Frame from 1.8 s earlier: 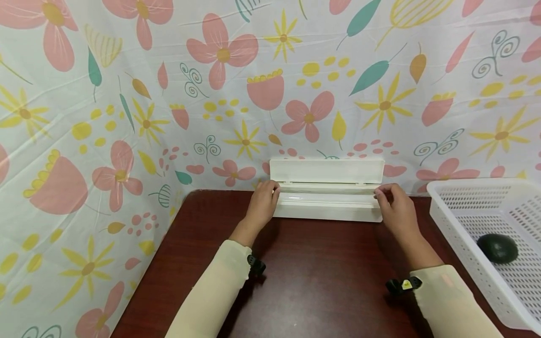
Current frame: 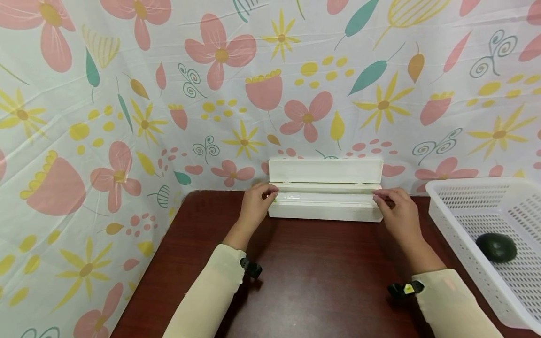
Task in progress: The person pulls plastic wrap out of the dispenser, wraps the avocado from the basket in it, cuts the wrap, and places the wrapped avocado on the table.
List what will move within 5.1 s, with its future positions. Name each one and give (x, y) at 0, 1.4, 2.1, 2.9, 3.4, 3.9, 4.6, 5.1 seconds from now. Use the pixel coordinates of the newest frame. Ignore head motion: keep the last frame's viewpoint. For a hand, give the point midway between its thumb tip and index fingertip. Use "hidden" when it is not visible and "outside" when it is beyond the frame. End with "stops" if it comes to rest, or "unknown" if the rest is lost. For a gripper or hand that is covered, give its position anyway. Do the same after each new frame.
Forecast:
clear plastic wrap sheet: (325, 196) (328, 194) (329, 193) (331, 194) (332, 194) (333, 195) (336, 195) (340, 198)
right hand: (383, 195) (396, 194) (398, 191) (405, 193) (410, 194) (415, 194) (424, 194) (430, 198)

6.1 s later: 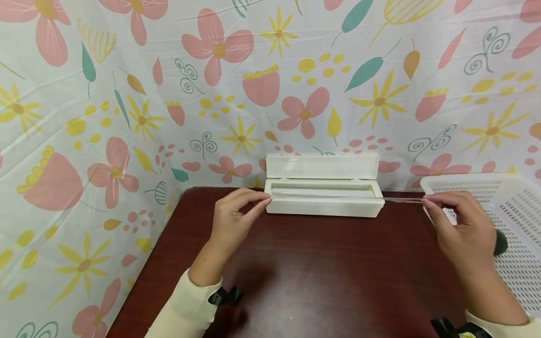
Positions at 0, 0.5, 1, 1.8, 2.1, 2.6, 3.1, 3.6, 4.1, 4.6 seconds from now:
clear plastic wrap sheet: (341, 197) (341, 208) (339, 224) (334, 246) (332, 249) (328, 250) stops
left hand: (279, 200) (288, 227) (296, 256) (285, 285) (281, 289) (278, 292) stops
right hand: (435, 198) (443, 209) (442, 219) (418, 267) (412, 286) (402, 297) (397, 299) stops

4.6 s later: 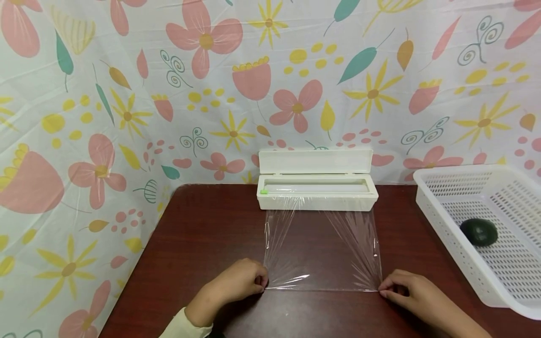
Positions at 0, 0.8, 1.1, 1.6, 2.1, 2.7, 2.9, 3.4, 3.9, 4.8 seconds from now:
left hand: (270, 289) (274, 279) stops
right hand: (390, 293) (393, 281) (391, 280) (392, 283) (396, 277) (416, 266) (421, 262) (432, 256) (442, 249) (463, 235)

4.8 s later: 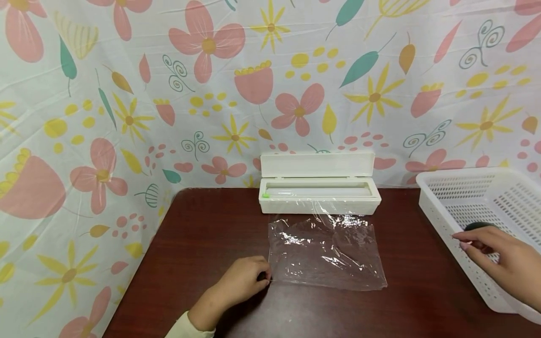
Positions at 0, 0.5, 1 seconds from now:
right hand: (468, 238) (476, 229) (483, 222)

